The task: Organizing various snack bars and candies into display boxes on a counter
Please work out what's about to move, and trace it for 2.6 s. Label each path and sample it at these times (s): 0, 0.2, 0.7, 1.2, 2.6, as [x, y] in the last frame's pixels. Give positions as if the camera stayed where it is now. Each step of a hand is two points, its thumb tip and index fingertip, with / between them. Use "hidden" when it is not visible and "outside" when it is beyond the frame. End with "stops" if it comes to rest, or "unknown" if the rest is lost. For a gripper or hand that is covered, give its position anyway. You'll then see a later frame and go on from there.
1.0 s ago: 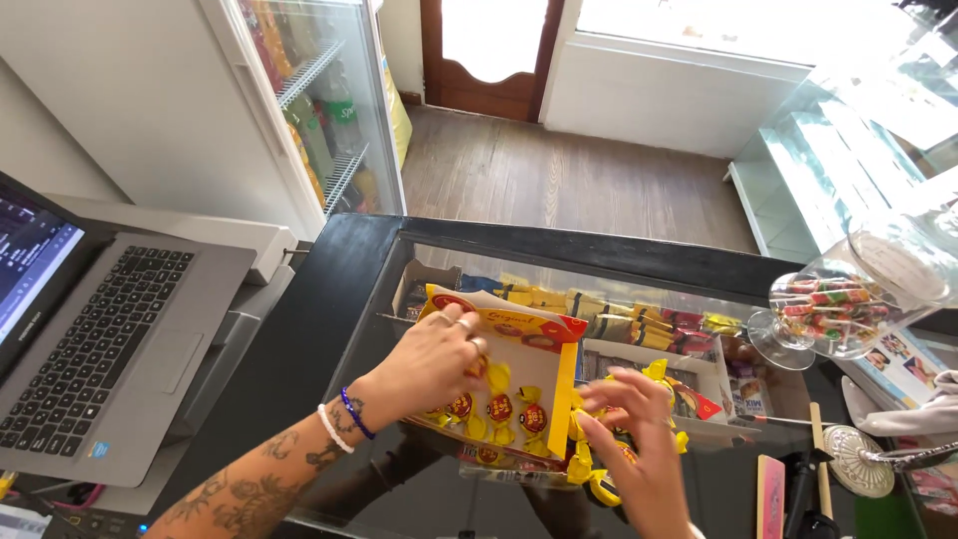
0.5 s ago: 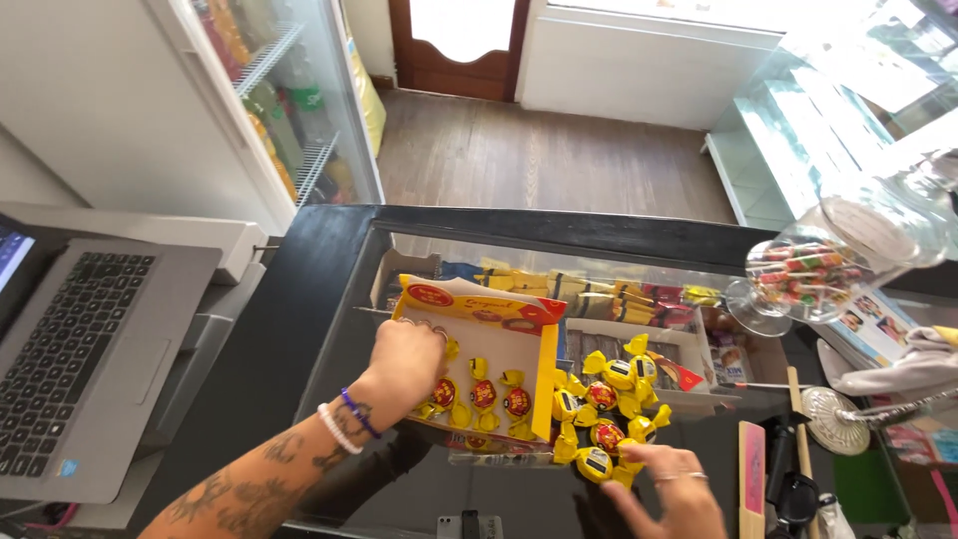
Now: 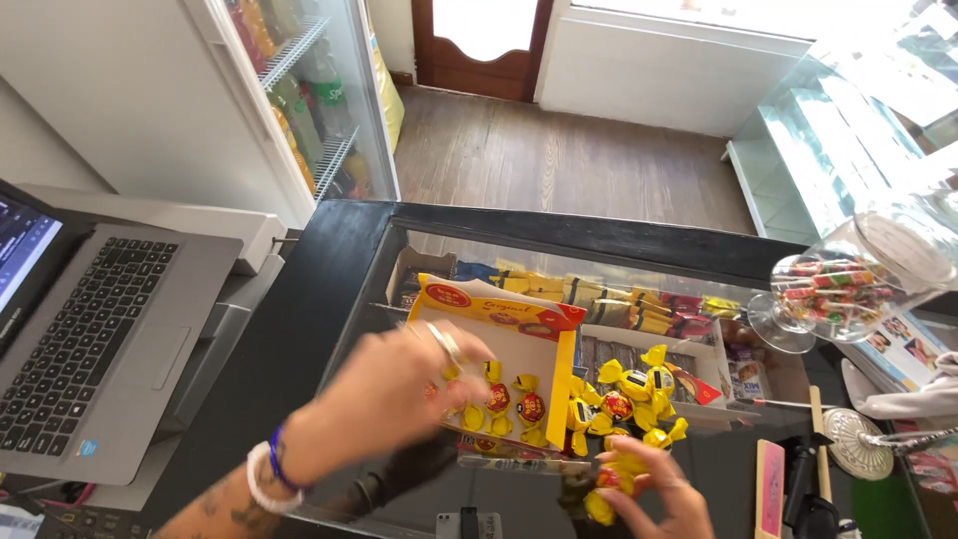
yellow-wrapped bonbon with red label: [617, 478] [570, 468] [470, 362] stops
yellow-wrapped bonbon with red label: [619, 445] [619, 445] [619, 446] [633, 459] [520, 359]
yellow-wrapped bonbon with red label: [657, 439] [657, 439] hidden hidden [695, 471]
left hand: [488, 394]/[483, 363] [554, 527]/[574, 438] [478, 377]/[471, 352] [622, 463]/[620, 442] [578, 440]/[583, 423]
right hand: [603, 488]/[612, 440] [569, 487]/[602, 439] [608, 467]/[622, 427] [622, 478]/[642, 449] [681, 488]/[699, 465]

